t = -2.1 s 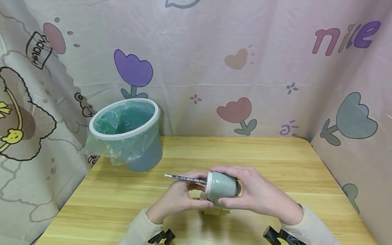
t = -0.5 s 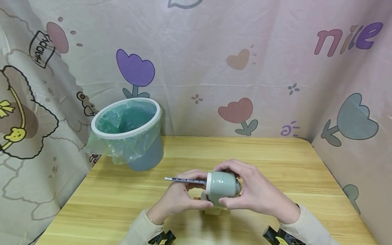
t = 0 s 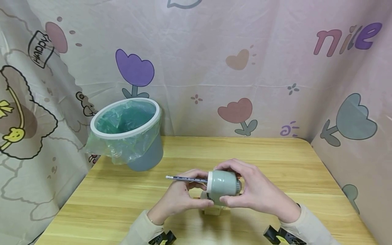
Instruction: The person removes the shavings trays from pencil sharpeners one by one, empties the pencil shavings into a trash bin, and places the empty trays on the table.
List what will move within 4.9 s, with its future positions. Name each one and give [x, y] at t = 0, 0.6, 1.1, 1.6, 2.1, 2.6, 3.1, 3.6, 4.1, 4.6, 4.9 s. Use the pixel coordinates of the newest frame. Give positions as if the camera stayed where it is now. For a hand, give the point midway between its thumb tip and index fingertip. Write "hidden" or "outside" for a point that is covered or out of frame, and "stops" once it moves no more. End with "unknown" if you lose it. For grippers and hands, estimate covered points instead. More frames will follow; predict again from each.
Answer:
green pencil sharpener with pencil: [222, 186] [220, 186] [220, 186] [221, 186] [226, 185] [234, 182] [252, 173] [265, 169] [268, 171] stops
clear gray shavings tray: [205, 195] [204, 195] [204, 194] [203, 195] [205, 190] [198, 182] [192, 181] [188, 182] [185, 181] [180, 178] [173, 172]
left hand: [210, 192] [208, 192] [208, 192] [208, 193] [200, 190] [189, 184] [184, 184] [180, 185] [177, 185] [171, 182] [164, 175]
right hand: [214, 187] [213, 187] [214, 187] [215, 190] [221, 188] [230, 183] [249, 172] [263, 169] [267, 171] [262, 162] [243, 150]

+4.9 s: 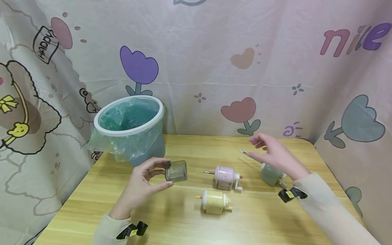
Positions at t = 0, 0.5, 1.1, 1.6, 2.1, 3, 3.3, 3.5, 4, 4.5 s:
clear gray shavings tray: [176, 171] [163, 156] [140, 132] [126, 126] [125, 115] [129, 115] [131, 115] [130, 114] hidden hidden
left hand: [167, 173] [153, 159] [128, 134] [115, 126] [113, 116] [127, 112] [128, 112] [127, 108] [131, 110] [127, 106]
right hand: [246, 149] [200, 142] [163, 127] [149, 123] stops

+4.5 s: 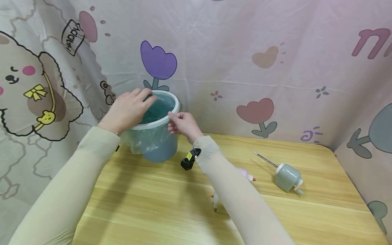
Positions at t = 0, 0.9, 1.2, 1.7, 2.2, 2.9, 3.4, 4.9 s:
clear gray shavings tray: hidden hidden hidden hidden hidden [155, 101] [165, 104] [198, 142]
left hand: [146, 101] [147, 105] [147, 105] [144, 102] [145, 101] [148, 101] [157, 105] [190, 144]
right hand: [164, 117] [163, 117] [164, 117] [170, 119] [194, 124] [238, 134] [257, 144] [282, 170]

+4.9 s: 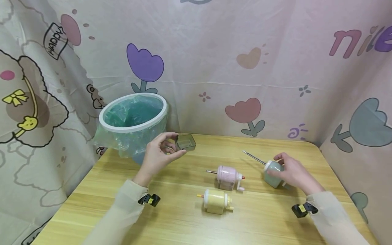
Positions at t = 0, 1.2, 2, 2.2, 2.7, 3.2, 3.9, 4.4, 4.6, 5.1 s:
green pencil sharpener with pencil: [274, 174] [270, 174] [253, 183] [248, 187] [242, 191] [239, 194] [237, 198] [237, 197] [239, 190] [260, 169]
clear gray shavings tray: [186, 142] [198, 165] [212, 182] [215, 187] [216, 191] [217, 196] hidden hidden hidden hidden
left hand: [178, 145] [190, 167] [204, 184] [207, 188] [210, 193] [213, 196] [219, 203] [221, 201] [220, 193] [197, 180]
right hand: [269, 167] [267, 171] [247, 182] [241, 187] [233, 192] [230, 196] [226, 198] [226, 196] [230, 190] [255, 169]

